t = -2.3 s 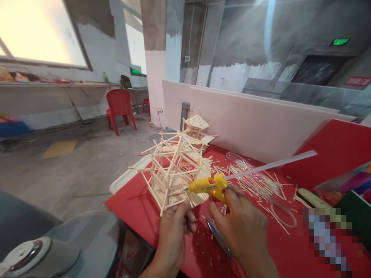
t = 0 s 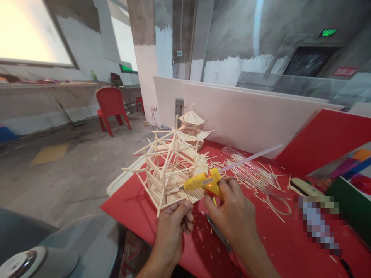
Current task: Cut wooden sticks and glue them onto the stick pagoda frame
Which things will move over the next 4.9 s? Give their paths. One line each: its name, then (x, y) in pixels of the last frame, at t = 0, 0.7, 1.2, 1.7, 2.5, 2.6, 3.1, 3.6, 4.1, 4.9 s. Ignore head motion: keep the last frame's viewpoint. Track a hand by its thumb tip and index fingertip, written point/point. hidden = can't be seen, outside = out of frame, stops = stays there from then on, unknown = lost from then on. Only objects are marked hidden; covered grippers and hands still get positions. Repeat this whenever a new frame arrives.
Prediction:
yellow hot glue gun: (206, 181) (206, 182) (206, 182) (206, 182) (206, 183) (206, 183) (206, 183) (206, 183) (206, 183) (226, 185)
left hand: (193, 201)/(191, 209) (191, 198)/(193, 207) (192, 198)/(193, 207) (191, 199)/(192, 209) (191, 199)/(192, 208) (191, 199)/(192, 208) (191, 199)/(192, 209) (191, 199)/(192, 209) (192, 200)/(192, 208) (195, 214)/(196, 221)
right hand: (210, 192)/(215, 185) (211, 192)/(215, 184) (209, 193)/(214, 184) (209, 193)/(215, 184) (210, 193)/(215, 184) (210, 193)/(215, 185) (210, 193)/(215, 184) (210, 194)/(215, 185) (210, 194)/(215, 185) (222, 197)/(227, 194)

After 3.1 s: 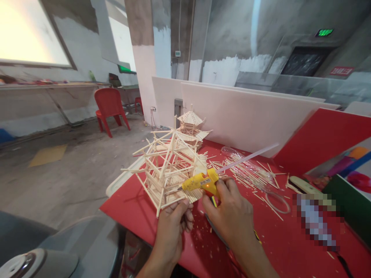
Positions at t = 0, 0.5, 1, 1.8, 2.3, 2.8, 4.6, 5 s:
yellow hot glue gun: (205, 182) (205, 182) (205, 182) (224, 184) (247, 209) (274, 243) (240, 178) (232, 181)
left hand: (190, 199)/(191, 209) (190, 199)/(191, 209) (191, 199)/(191, 208) (194, 213)/(195, 220) (221, 231)/(217, 240) outside (155, 208)/(152, 200) (164, 206)/(166, 203)
right hand: (209, 192)/(214, 184) (209, 193)/(214, 185) (208, 193)/(214, 184) (221, 196)/(225, 193) (249, 226)/(246, 223) (282, 272)/(272, 257) (228, 188)/(232, 188) (221, 193)/(226, 195)

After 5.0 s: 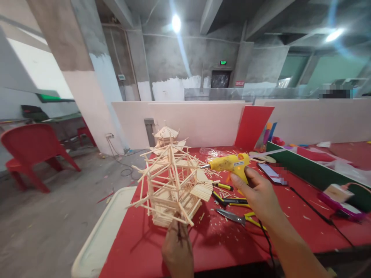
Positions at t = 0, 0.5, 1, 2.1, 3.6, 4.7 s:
yellow hot glue gun: (233, 164) (230, 164) (229, 160) (251, 165) (222, 163) (232, 178)
stick pagoda frame: (172, 185) (175, 180) (177, 179) (185, 176) stops
left hand: (183, 224)/(183, 221) (197, 216)/(193, 210) (193, 213)/(189, 211) unknown
right hand: (232, 176)/(233, 178) (231, 173)/(231, 175) (231, 168)/(230, 171) (254, 171)/(254, 176) (226, 167)/(223, 166) (236, 181)/(237, 185)

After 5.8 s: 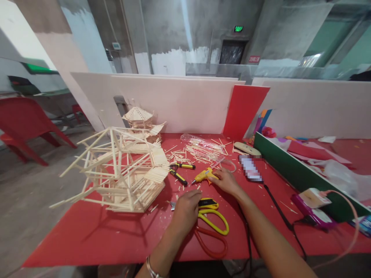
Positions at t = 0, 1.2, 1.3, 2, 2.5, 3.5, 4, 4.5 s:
short wooden stick: hidden (178, 194) (179, 195) (174, 195) (166, 195) (147, 190) (140, 195) (143, 196)
left hand: (194, 203)/(206, 200) (181, 194)/(178, 194) (182, 195)/(180, 196) (175, 194)/(173, 194) (169, 195)/(168, 199) (132, 202)/(137, 210) (137, 199)/(135, 199) (141, 191)/(138, 198)
right hand: (211, 177)/(212, 173) (185, 206)/(183, 198) (183, 206)/(181, 200) (182, 205)/(179, 203) (177, 206)/(174, 206) (157, 199)/(155, 197) (151, 205)/(147, 201) (153, 202)/(148, 198)

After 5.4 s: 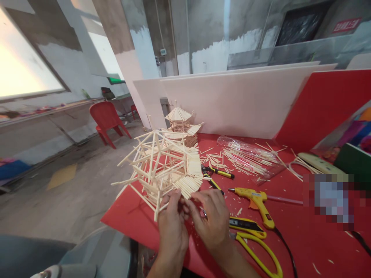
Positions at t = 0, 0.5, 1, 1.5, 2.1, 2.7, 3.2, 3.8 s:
short wooden stick: (185, 195) (183, 197) (202, 217) (186, 221) (182, 201) (183, 200) (184, 199) (183, 197)
left hand: (181, 191)/(178, 199) (180, 190)/(177, 197) (189, 226)/(189, 219) (186, 211)/(192, 213) (179, 200)/(179, 216) (182, 198)/(182, 214) (185, 203)/(184, 215) (187, 205)/(188, 220)
right hand: (192, 201)/(191, 196) (195, 205)/(186, 199) (219, 214)/(217, 220) (195, 234)/(196, 225) (191, 213)/(188, 209) (191, 210)/(188, 209) (192, 210)/(188, 206) (194, 208)/(189, 204)

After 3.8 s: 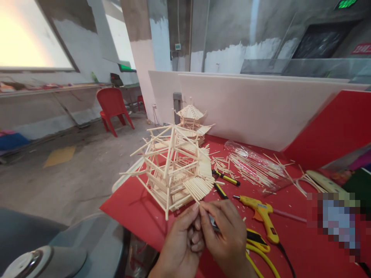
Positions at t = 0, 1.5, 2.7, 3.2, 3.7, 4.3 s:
short wooden stick: (195, 197) (192, 197) (193, 197) (193, 197) (192, 198) (210, 215)
left hand: (199, 206)/(197, 222) (194, 205)/(196, 221) (195, 206)/(196, 219) (195, 206)/(197, 221) (194, 207)/(197, 222) (218, 236)/(220, 241)
right hand: (205, 211)/(201, 205) (203, 210)/(199, 207) (204, 211)/(200, 207) (204, 210)/(200, 208) (202, 212)/(199, 209) (228, 254)/(221, 248)

